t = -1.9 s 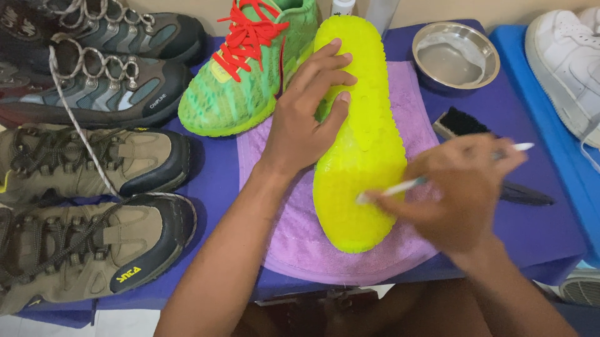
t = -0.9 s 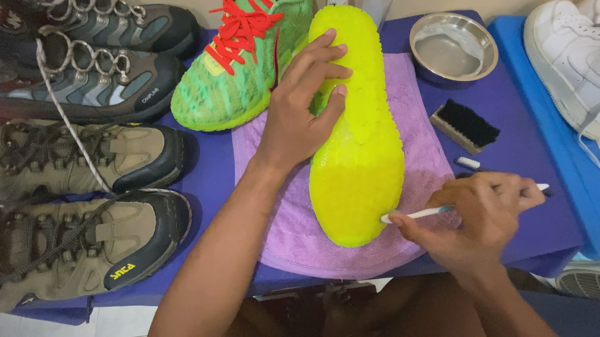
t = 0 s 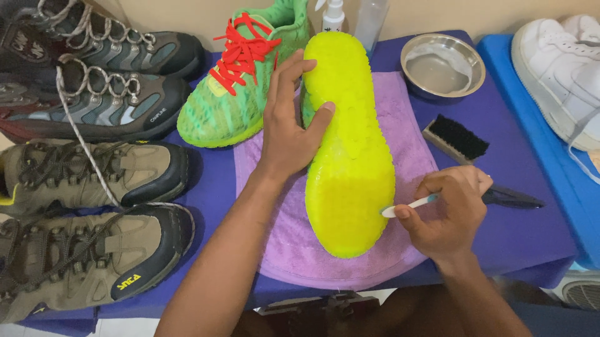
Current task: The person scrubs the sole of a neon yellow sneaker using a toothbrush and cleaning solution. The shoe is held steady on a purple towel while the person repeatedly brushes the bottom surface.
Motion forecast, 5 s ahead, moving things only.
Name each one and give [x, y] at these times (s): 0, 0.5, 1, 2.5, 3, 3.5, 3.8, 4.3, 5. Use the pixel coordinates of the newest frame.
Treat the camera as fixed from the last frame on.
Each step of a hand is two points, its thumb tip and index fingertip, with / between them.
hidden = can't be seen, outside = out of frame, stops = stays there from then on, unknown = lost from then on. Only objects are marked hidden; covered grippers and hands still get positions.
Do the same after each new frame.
white and blue toothbrush: [437, 197] [431, 195] [429, 195] [413, 210] [427, 192] [447, 162] [429, 163] [437, 168] [418, 172]
left hand: [327, 103]/[313, 66] [337, 98]/[305, 60] [343, 100]/[304, 51] [335, 103]/[302, 54] [338, 106]/[351, 76] stops
right hand: [401, 208]/[420, 201] [397, 211]/[413, 195] [397, 210]/[415, 200] [386, 263]/[403, 209] [397, 203]/[409, 194] [374, 174]/[417, 170] [356, 174]/[402, 167] [364, 191]/[410, 176] [342, 190]/[390, 181]

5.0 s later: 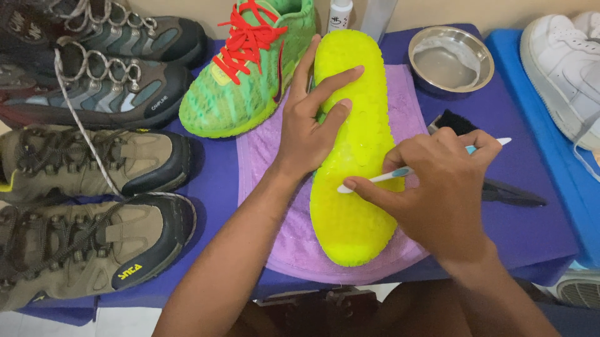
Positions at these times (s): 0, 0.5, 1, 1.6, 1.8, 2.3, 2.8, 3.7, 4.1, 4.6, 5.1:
white and blue toothbrush: [422, 167] [429, 147] [421, 153] [515, 95] [507, 89] [466, 112] [450, 118] [445, 119] [439, 116] [433, 117] [433, 124]
right hand: [344, 183]/[393, 175] [350, 163]/[399, 154] [340, 186]/[386, 167] [494, 84]/[493, 81] [489, 90]/[480, 78] [458, 105]/[460, 99] [442, 103]/[451, 99] [396, 138]/[402, 134] [375, 148]/[402, 135] [371, 165]/[407, 137] [372, 169]/[409, 140]

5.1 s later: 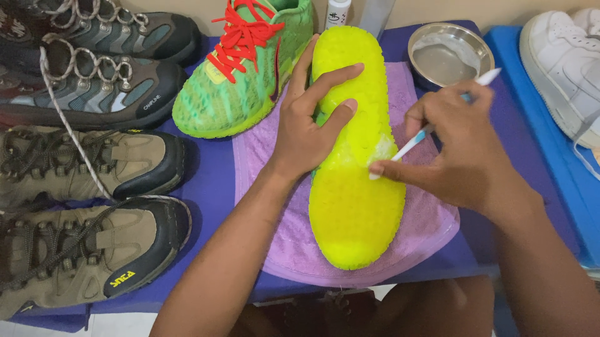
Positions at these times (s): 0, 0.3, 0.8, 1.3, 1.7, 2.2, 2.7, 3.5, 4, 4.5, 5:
white and blue toothbrush: [435, 124] [425, 127] [426, 133] [452, 107] [427, 131] [450, 119] [431, 134] [436, 159] [453, 161] [458, 164] [456, 170]
left hand: [349, 102]/[358, 69] [349, 101]/[358, 69] [349, 102]/[358, 69] [349, 97]/[369, 83] stops
right hand: [372, 170]/[411, 140] [372, 171]/[407, 135] [369, 187]/[408, 150] [387, 135]/[435, 117] [366, 170]/[407, 146] [387, 129]/[437, 123] [373, 148]/[424, 140] [362, 187]/[421, 179] [369, 181]/[431, 180] [379, 192]/[435, 181] [377, 199]/[435, 184]

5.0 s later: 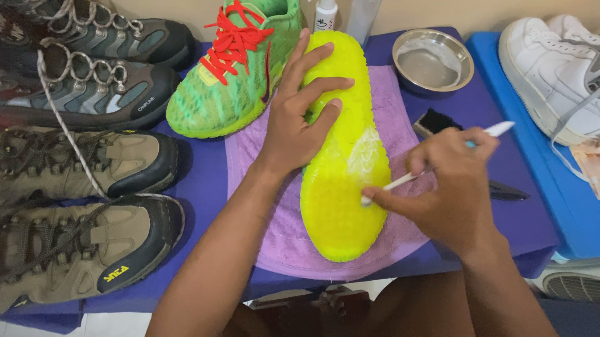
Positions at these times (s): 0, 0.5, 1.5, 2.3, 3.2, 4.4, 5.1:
white and blue toothbrush: [437, 164] [421, 182] [407, 180] [416, 181] [423, 176] [404, 197] [404, 188]
right hand: [364, 194]/[418, 178] [356, 229]/[398, 209] [329, 222]/[375, 210] [340, 220]/[389, 204] [342, 206]/[393, 196] [324, 225]/[372, 217] [324, 218]/[368, 210]

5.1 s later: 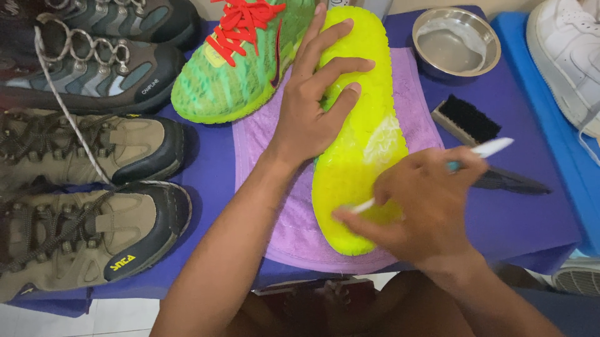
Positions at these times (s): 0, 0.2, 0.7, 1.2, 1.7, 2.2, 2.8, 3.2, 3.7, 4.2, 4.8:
white and blue toothbrush: [424, 180] [418, 175] [398, 185] [416, 196] [437, 192] [431, 190] [419, 191] [447, 201] [470, 211] [454, 209] [458, 185]
right hand: [336, 209]/[384, 202] [337, 212]/[380, 198] [321, 226]/[363, 219] [333, 239]/[377, 220] [353, 212]/[406, 201] [349, 225]/[395, 209] [333, 219]/[381, 210] [370, 243]/[409, 226] [381, 233]/[440, 230] [375, 240]/[417, 234] [378, 221]/[424, 197]

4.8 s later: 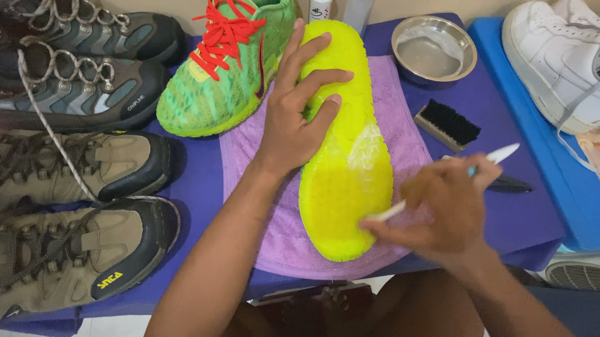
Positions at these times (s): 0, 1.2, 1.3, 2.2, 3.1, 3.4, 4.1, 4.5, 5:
white and blue toothbrush: [441, 188] [418, 118] [419, 118] [421, 121] [420, 81] [417, 89] [405, 108] [393, 118] [403, 106]
left hand: [333, 94]/[349, 79] [332, 93]/[348, 78] [332, 94]/[348, 78] [342, 62]/[341, 69] [347, 62]/[357, 65] [346, 60]/[357, 63] [346, 60]/[358, 64] [346, 59]/[354, 63] [334, 54]/[349, 70]
right hand: [366, 227]/[409, 201] [356, 142]/[395, 134] [363, 132]/[399, 134] [380, 123]/[405, 138] [359, 118]/[399, 97] [354, 121]/[396, 102] [330, 153]/[380, 128] [319, 174]/[360, 141] [326, 136]/[378, 124]

